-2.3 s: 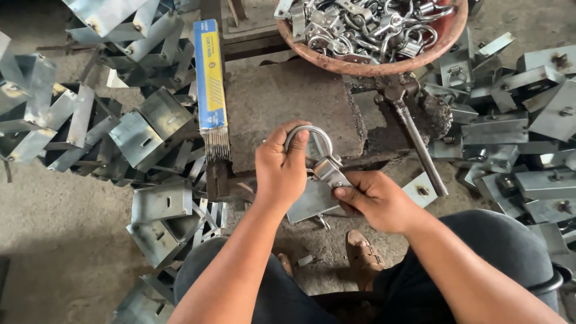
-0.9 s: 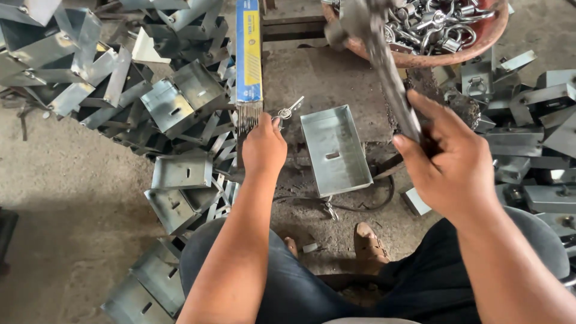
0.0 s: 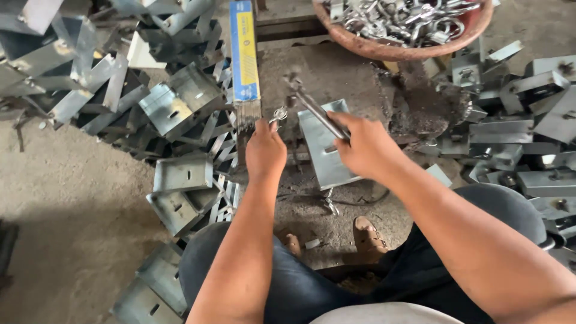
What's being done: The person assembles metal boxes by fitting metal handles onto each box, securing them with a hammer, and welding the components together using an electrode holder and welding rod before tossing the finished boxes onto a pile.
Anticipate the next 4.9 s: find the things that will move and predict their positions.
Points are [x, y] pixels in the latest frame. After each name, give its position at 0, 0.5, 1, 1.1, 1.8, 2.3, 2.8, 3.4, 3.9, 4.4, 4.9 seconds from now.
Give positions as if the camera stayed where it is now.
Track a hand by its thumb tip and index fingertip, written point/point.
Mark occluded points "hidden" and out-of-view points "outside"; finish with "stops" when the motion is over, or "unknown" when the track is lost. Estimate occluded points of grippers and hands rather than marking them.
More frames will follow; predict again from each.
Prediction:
steel ring handle with tab: [278, 115] [288, 111] [278, 110] [277, 110] [272, 108] [300, 107] [331, 112] [335, 119] [329, 125] [331, 117] [322, 130]
steel-handled hammer: [320, 112] [324, 109] [360, 66] [354, 76] [405, 96] [411, 102] [403, 108] [404, 110] [410, 110] [410, 112] [427, 100]
left hand: [275, 127]/[271, 128] [280, 121]/[275, 126] [266, 116]/[266, 124] [264, 114]/[265, 122] [276, 104]/[273, 105] [296, 87]/[293, 94] [333, 93]/[330, 94] [334, 104]/[336, 94] [320, 114]/[316, 106] [332, 106]/[327, 103] [323, 113]/[326, 103]
right hand: [338, 141]/[328, 109] [345, 135]/[334, 101] [372, 121]/[382, 77] [371, 134]/[378, 92] [410, 145]/[419, 116] [412, 148]/[422, 125] [410, 155]/[418, 129] [411, 156]/[418, 130] [413, 154]/[421, 130] [414, 153]/[421, 129] [413, 149]/[434, 124]

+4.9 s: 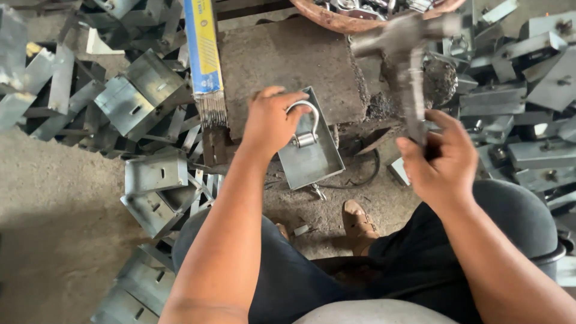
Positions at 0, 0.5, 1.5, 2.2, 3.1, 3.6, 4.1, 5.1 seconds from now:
slotted galvanized metal box: [309, 142] [313, 146] [304, 86] [300, 95] [292, 96] [292, 93] [294, 92] [296, 90]
steel-handled hammer: [411, 90] [518, 222] [446, 96] [435, 118] stops
electrode holder with welding rod: hidden hidden hidden outside [501, 142] [432, 104] [373, 117] [359, 122]
left hand: [304, 106]/[305, 95] [294, 112]/[288, 103] [308, 138]/[302, 128] [292, 83]/[292, 75] [282, 80]/[280, 74] [278, 83]/[278, 77] [281, 84]/[281, 79] [283, 82]/[284, 78]
right hand: [400, 142]/[423, 112] [393, 162]/[408, 126] [442, 126]/[443, 99] [574, 191]/outside unknown

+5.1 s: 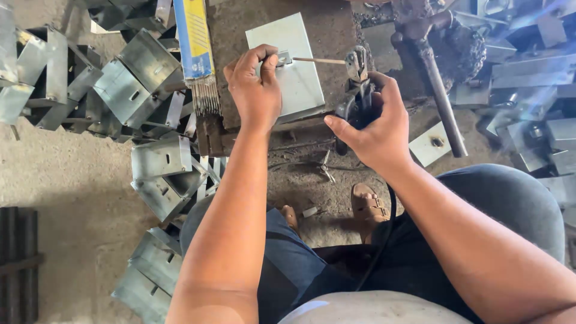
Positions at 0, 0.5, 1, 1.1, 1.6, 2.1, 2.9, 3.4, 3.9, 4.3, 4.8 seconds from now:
slotted galvanized metal box: [286, 67] [288, 65] [288, 67] [288, 67] [286, 67] [287, 65] [286, 72] [299, 69] [295, 95] [297, 84] [304, 89]
electrode holder with welding rod: [356, 97] [355, 95] [354, 98] [354, 96] [355, 93] [354, 92] [394, 74] [419, 71] [450, 74] [421, 77] [380, 99]
left hand: [274, 59]/[274, 53] [274, 61]/[275, 51] [270, 62]/[273, 54] [271, 61]/[273, 55] [271, 58]/[274, 56] [274, 61]/[266, 52] [252, 65]/[245, 59] [340, 113]/[266, 93] [262, 140]/[311, 128] [270, 121]/[233, 79] [264, 135]/[234, 85]
right hand: [330, 119]/[366, 78] [328, 119]/[361, 79] [328, 121]/[359, 81] [327, 120]/[358, 83] [327, 117]/[363, 76] [328, 119]/[358, 75] [361, 93]/[403, 58] [389, 79]/[427, 42] [432, 72]/[454, 46] [394, 90]/[432, 64] [352, 123]/[386, 94]

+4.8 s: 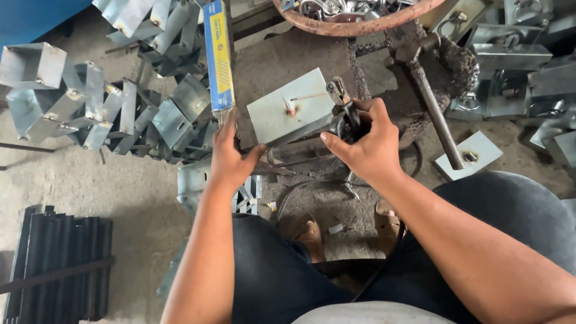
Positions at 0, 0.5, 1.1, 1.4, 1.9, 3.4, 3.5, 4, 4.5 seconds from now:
electrode holder with welding rod: [348, 112] [346, 115] [343, 119] [349, 110] [288, 162] [280, 153] [282, 152] [332, 120] hidden
left hand: [262, 149]/[234, 109] [315, 197]/[312, 190] [318, 199]/[317, 195] [321, 203]/[316, 198] [321, 214]/[320, 198] [317, 214]/[323, 192] [317, 211]/[322, 188] [322, 205]/[318, 185] [265, 147]/[227, 104]
right hand: [324, 135]/[355, 108] [327, 134]/[350, 105] [325, 136]/[346, 107] [338, 116]/[359, 92] [289, 175]/[286, 145] [290, 167]/[285, 140] [293, 167]/[286, 140] [331, 120]/[338, 106] unknown

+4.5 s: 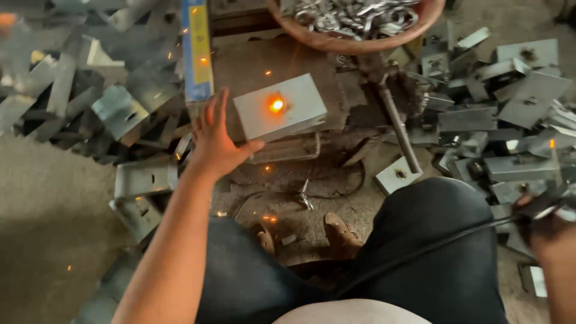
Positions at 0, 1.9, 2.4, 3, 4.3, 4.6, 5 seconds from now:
slotted galvanized metal box: hidden hidden [130, 295] [177, 204] [288, 150] [292, 155] [295, 148]
left hand: [258, 148]/[228, 95] [151, 211]/[137, 207] [165, 322]/[153, 309] [123, 221]/[131, 210] [316, 36]/[309, 34] [318, 12]/outside [318, 13]/outside

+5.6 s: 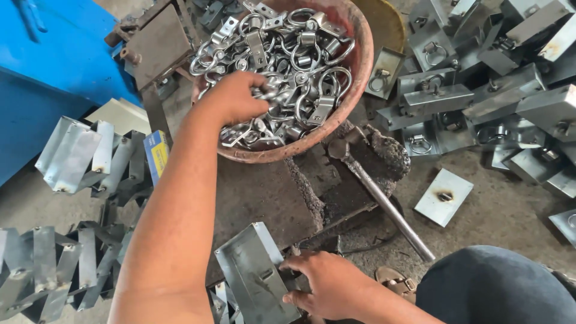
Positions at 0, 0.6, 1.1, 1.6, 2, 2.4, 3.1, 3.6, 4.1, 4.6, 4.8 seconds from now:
slotted galvanized metal box: [257, 275] [255, 259] [260, 264] stops
steel ring handle with tab: hidden hidden [253, 50] [244, 65] [237, 71] [232, 94] [230, 84] [277, 261] [273, 307] [295, 308] [282, 308]
left hand: [264, 108]/[268, 88] [257, 59]/[232, 16] [256, 71]/[246, 33] [238, 84]/[241, 63] [230, 87]/[234, 73] [227, 106]/[226, 89] [245, 77]/[241, 79] [285, 300]/[257, 229] outside/[268, 319] outside [250, 321]/[254, 312]
right hand: [289, 304]/[284, 268] [284, 281]/[282, 254] [288, 263]/[287, 251] [287, 261]/[286, 251] [285, 255]/[284, 246] [290, 252]/[288, 245] [295, 253]/[293, 242] [305, 237]/[292, 254] [302, 259]/[293, 270] [306, 257]/[308, 267] [298, 257]/[305, 268]

